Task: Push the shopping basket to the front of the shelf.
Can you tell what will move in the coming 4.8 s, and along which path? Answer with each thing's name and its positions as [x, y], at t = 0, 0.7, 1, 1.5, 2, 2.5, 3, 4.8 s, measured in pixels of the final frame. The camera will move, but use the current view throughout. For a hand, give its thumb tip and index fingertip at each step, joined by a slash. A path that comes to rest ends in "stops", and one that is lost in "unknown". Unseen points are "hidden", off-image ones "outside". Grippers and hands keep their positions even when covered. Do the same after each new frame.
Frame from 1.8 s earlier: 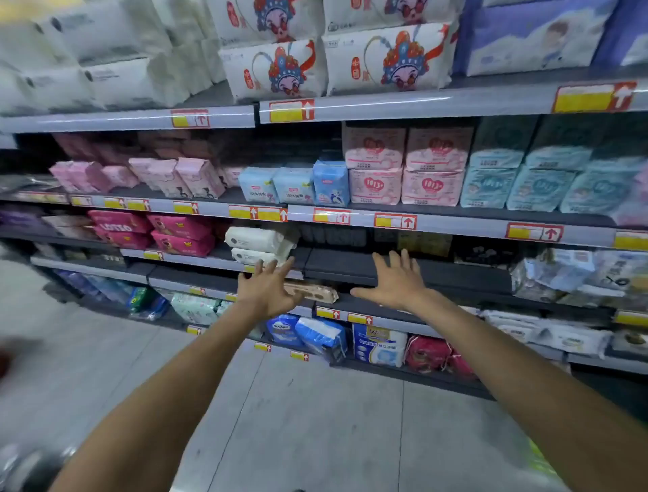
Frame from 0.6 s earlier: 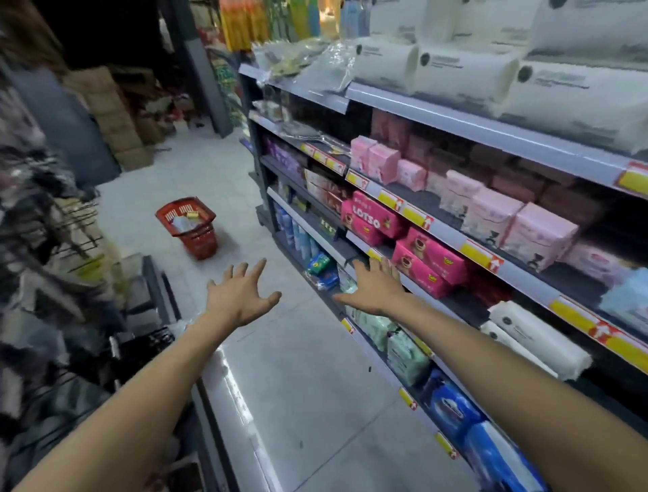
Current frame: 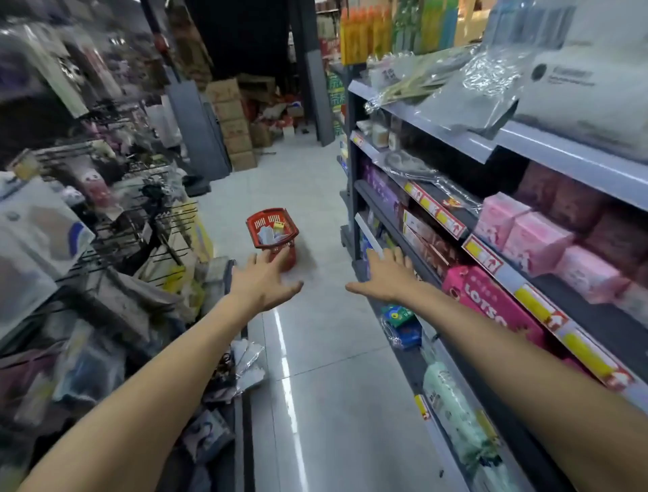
red shopping basket: [273, 236] [273, 236] [273, 236] [273, 236] [273, 236] [273, 236] [276, 236] [313, 270]
left hand: [302, 280]/[287, 246] [264, 206]/[251, 190] [248, 181]/[238, 175] [243, 165]/[235, 165] [243, 175]/[240, 169] [252, 204]/[252, 202] [265, 214]/[265, 209] [327, 218]/[321, 216]
right hand: [347, 284]/[372, 252] [290, 205]/[302, 188] [277, 187]/[287, 170] [267, 173]/[274, 160] [267, 179]/[276, 172] [264, 213]/[274, 213] [279, 235]/[284, 242] [303, 284]/[301, 297]

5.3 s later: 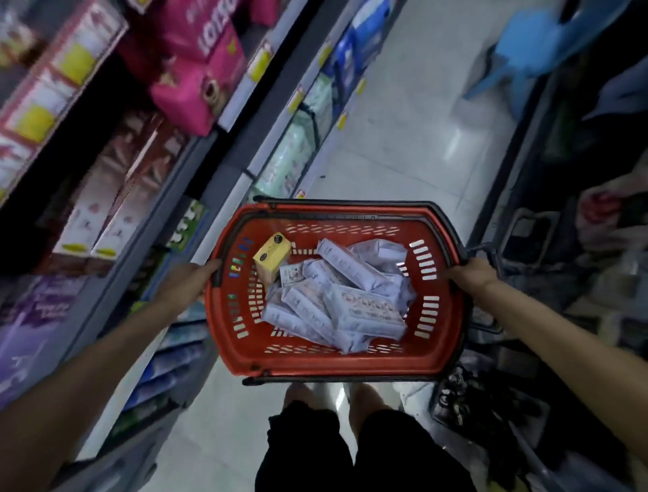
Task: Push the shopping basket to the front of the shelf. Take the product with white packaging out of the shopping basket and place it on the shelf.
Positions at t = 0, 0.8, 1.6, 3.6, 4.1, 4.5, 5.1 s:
red shopping basket: [337, 292] [460, 65] outside outside outside outside outside
left hand: [221, 257]/[217, 289] outside/[361, 4] outside outside outside unknown
right hand: [434, 277]/[445, 272] [574, 58]/[580, 78] outside outside outside outside outside

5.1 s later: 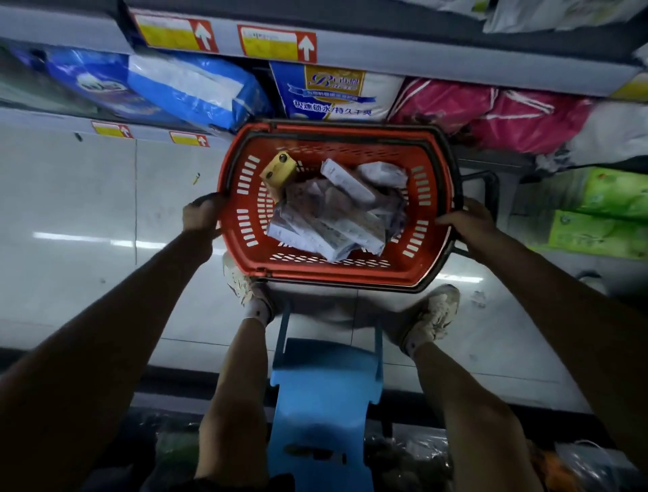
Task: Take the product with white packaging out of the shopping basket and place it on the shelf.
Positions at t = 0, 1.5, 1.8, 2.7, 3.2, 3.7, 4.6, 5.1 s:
red shopping basket: [339, 206] [337, 225] stops
white pocket tissue multipack: [354, 223] [347, 218] [342, 217] [340, 217] [350, 214] [364, 214] [286, 200] [284, 202]
left hand: [227, 205]/[229, 197] [329, 209]/[325, 171] [327, 224]/[332, 189] [329, 224]/[331, 196] [334, 228]/[334, 209] [323, 200]/[320, 196] [241, 176]/[283, 163] [234, 175]/[279, 157]
right hand: [434, 224]/[441, 204] [346, 228]/[346, 192] [350, 245]/[354, 211] [355, 241]/[361, 215] [367, 233]/[371, 216] [372, 220]/[378, 212] [329, 237]/[314, 230] [308, 240]/[296, 251]

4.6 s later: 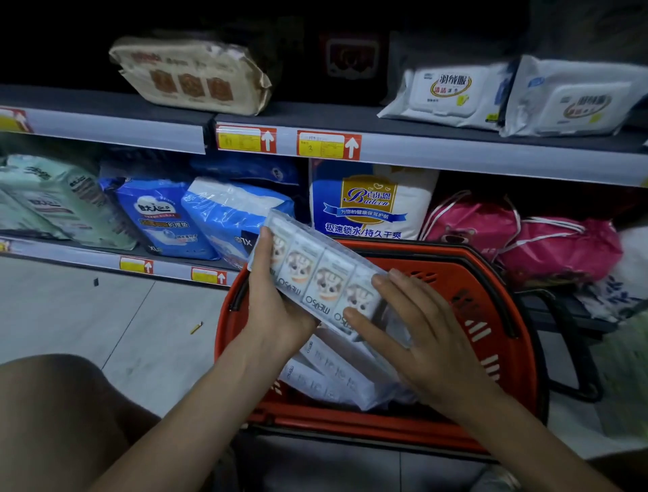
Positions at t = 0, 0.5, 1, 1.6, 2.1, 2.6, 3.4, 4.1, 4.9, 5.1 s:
white pocket tissue multipack: [319, 274] [321, 256] [362, 196] [375, 159] outside outside outside outside outside outside
left hand: [274, 229]/[318, 241] [269, 220]/[320, 215] [300, 192]/[329, 189] [341, 223]/[303, 148] [321, 97]/outside outside outside outside outside outside
right hand: [375, 327]/[358, 298] [354, 301]/[341, 295] [407, 257]/[427, 212] [443, 213]/[422, 203] [357, 29]/outside outside outside outside outside outside

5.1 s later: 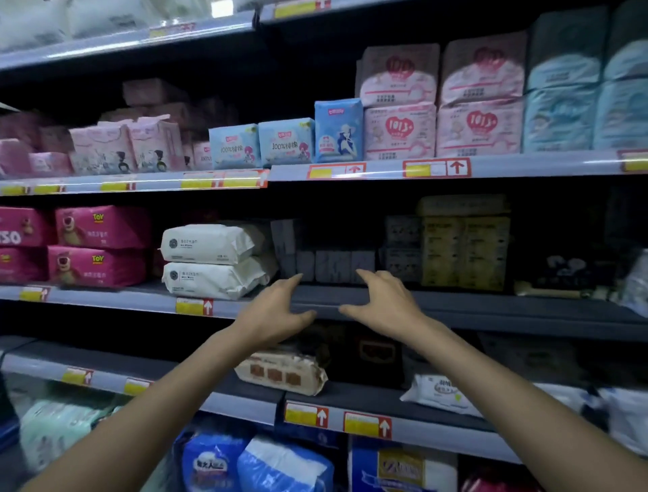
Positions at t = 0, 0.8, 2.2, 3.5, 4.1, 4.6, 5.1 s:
white pocket tissue multipack: outside outside outside outside outside outside [386, 452]
left hand: [318, 311]/[300, 269] outside outside outside [341, 473]/[372, 479] [337, 468]/[357, 469] outside/[345, 416]
right hand: [335, 304]/[358, 266] outside outside outside outside outside [402, 489]/[397, 457]

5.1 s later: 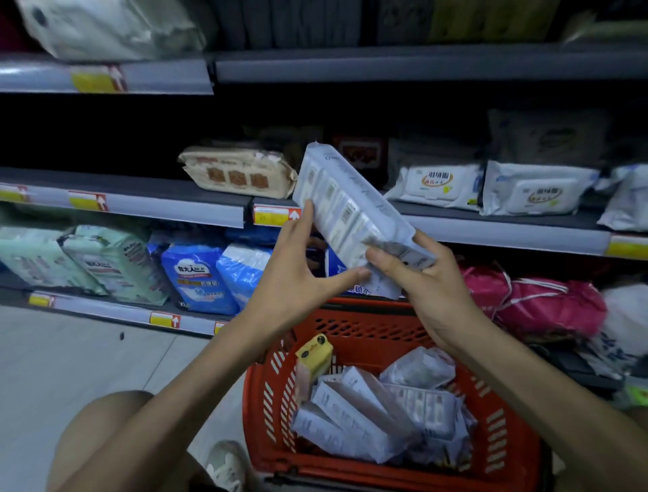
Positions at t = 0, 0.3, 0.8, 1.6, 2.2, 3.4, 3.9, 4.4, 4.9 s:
white pocket tissue multipack: [356, 216] [311, 115] outside outside outside hidden hidden hidden hidden
white pocket tissue multipack: [357, 420] [357, 420] [357, 420] [357, 420] [357, 420] [357, 420] [358, 421] [365, 395] [372, 356]
left hand: [369, 269]/[311, 194] [340, 202]/[300, 113] [269, 27]/outside outside outside [361, 386]/[357, 345] [344, 429]/[358, 395] [339, 402]/[349, 370] [351, 336]/[344, 318]
right hand: [373, 253]/[370, 227] [333, 193]/[326, 133] [267, 2]/outside outside outside [405, 393]/[397, 345] [362, 453]/[370, 409] [373, 407]/[378, 388] [400, 342]/[403, 351]

